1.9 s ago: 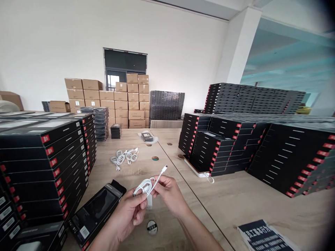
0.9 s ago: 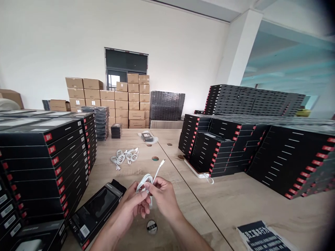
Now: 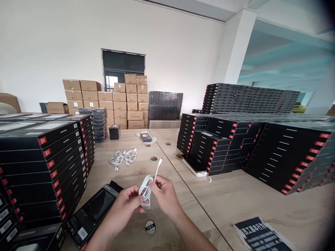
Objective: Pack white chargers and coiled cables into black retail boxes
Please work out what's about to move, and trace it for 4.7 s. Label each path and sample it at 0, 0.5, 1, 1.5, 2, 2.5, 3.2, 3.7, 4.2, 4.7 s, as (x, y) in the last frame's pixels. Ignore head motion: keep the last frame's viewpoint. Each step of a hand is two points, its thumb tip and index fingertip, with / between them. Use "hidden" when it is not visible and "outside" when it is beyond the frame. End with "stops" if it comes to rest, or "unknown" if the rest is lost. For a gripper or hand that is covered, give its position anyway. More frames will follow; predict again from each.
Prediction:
coiled white cable: (146, 187) (142, 190) (140, 192) (143, 198) (145, 195) (144, 193) (147, 188) (162, 194) (152, 192) (142, 191)
clear tray with white charger: (147, 203) (147, 203) (147, 203) (147, 203) (147, 203) (147, 203) (147, 203) (147, 203) (141, 183) (132, 176)
left hand: (147, 196)/(146, 197) (143, 194)/(143, 195) (142, 189)/(141, 196) (148, 193)/(149, 201) (148, 196)/(151, 198) (147, 188)/(146, 195) (146, 189)/(147, 196) (136, 199)/(134, 206) (142, 194)/(140, 193) (139, 184)/(136, 183)
right hand: (148, 180)/(150, 190) (143, 186)/(145, 198) (149, 176)/(149, 185) (141, 185)/(136, 185) (148, 177)/(141, 184) (143, 181)/(139, 182) (150, 175)/(147, 173) (167, 166)/(161, 175) unknown

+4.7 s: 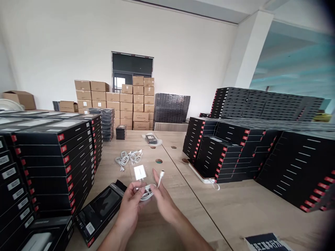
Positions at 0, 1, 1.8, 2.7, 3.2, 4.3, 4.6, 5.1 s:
coiled white cable: (148, 192) (146, 189) (141, 189) (145, 188) (148, 190) (150, 202) (147, 204) (142, 199)
clear tray with white charger: (140, 177) (143, 177) (133, 175) (140, 176) (142, 177) (144, 187) (142, 188) (137, 184)
left hand: (145, 185)/(143, 184) (150, 193)/(145, 182) (140, 182)/(138, 180) (146, 193)/(145, 178) (149, 193)/(145, 179) (149, 199)/(148, 176) (145, 199)/(145, 176) (140, 196)/(139, 172)
right hand: (153, 181)/(152, 170) (151, 183)/(148, 178) (150, 183)/(150, 179) (157, 175)/(155, 177) (158, 173)/(156, 171) (153, 180)/(148, 174) (150, 182)/(145, 178) (150, 183)/(143, 174)

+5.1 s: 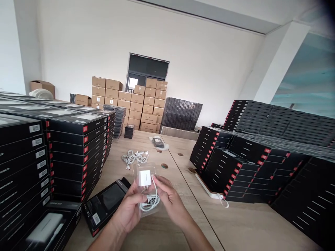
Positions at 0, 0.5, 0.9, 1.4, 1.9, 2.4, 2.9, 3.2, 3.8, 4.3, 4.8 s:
coiled white cable: (150, 202) (145, 201) (145, 201) (150, 198) (149, 202) (155, 192) (149, 179) (147, 182) (158, 205) (161, 204) (165, 203)
clear tray with white charger: (146, 186) (143, 184) (144, 184) (150, 184) (151, 189) (161, 184) (160, 176) (159, 177) (163, 192) (159, 194) (157, 200)
black retail box: (106, 205) (106, 205) (106, 205) (106, 205) (106, 205) (110, 204) (123, 200) (123, 193) (139, 199) (161, 201) (159, 201)
left hand: (148, 199)/(149, 174) (145, 197)/(145, 174) (145, 199)/(147, 173) (150, 199)/(147, 184) (147, 205)/(151, 187) (135, 187)/(127, 172) (137, 204)/(140, 179) (137, 196)/(140, 171) (146, 210)/(153, 178) (160, 205)/(148, 170) (150, 191)/(153, 184)
right hand: (158, 187)/(152, 176) (153, 188)/(149, 173) (155, 191)/(156, 173) (155, 194)/(157, 187) (152, 202)/(154, 193) (173, 182)/(174, 178) (171, 182)/(176, 171) (170, 182)/(173, 171) (163, 201)/(159, 187) (176, 179)/(167, 174) (174, 187)/(172, 184)

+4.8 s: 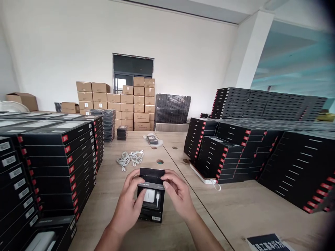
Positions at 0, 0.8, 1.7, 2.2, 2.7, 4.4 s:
coiled white cable: (158, 197) (159, 201) (158, 202) (148, 185) (141, 179) (50, 241)
clear tray with white charger: (150, 197) (149, 201) (147, 198) (139, 187) (131, 180) (33, 246)
black retail box: (151, 197) (151, 201) (148, 212) (142, 197) (135, 190) outside
left hand: (143, 189)/(145, 181) (141, 187)/(145, 184) (140, 184)/(140, 174) (131, 177)/(128, 168) (123, 174)/(119, 166) (140, 193)/(143, 185)
right hand: (165, 181)/(163, 178) (161, 184)/(157, 184) (160, 181)/(157, 178) (151, 193)/(150, 173) (149, 199)/(147, 176) outside

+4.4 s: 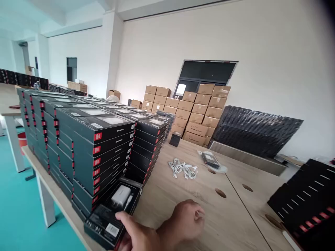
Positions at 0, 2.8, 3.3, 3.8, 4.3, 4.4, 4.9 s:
clear tray with white charger: (121, 196) (126, 190) stops
black retail box: (115, 211) (126, 193) stops
black retail box: hidden (190, 193) (179, 193) (200, 210) (201, 209) (208, 211) (174, 209)
left hand: (203, 221)/(208, 215) (198, 191)/(178, 171) (209, 236)/(212, 202) (214, 250)/(227, 215) (200, 230)/(218, 202) (200, 228)/(217, 202) (189, 210)/(188, 189)

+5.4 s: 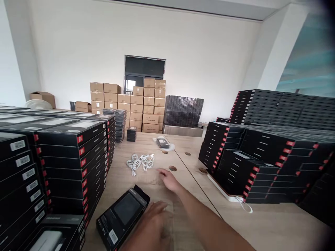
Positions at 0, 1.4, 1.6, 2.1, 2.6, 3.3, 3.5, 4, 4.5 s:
coiled white cable: hidden (165, 206) (167, 204) (165, 202) (164, 204) (163, 206) (162, 206) (183, 215) (190, 211)
left hand: (163, 240)/(175, 217) (167, 204)/(169, 200) (165, 202)/(168, 203) (165, 202)/(168, 202) (168, 215)/(166, 217) (167, 213)/(165, 218) (169, 211)/(166, 217) (172, 211)/(169, 215) (151, 229)/(147, 236)
right hand: (157, 172)/(156, 171) (176, 193)/(175, 194) (180, 190)/(177, 191) (179, 190)/(179, 184) (176, 200)/(168, 190) (170, 198)/(170, 210) (167, 201)/(166, 210) (185, 189)/(182, 189) (190, 187)/(189, 187)

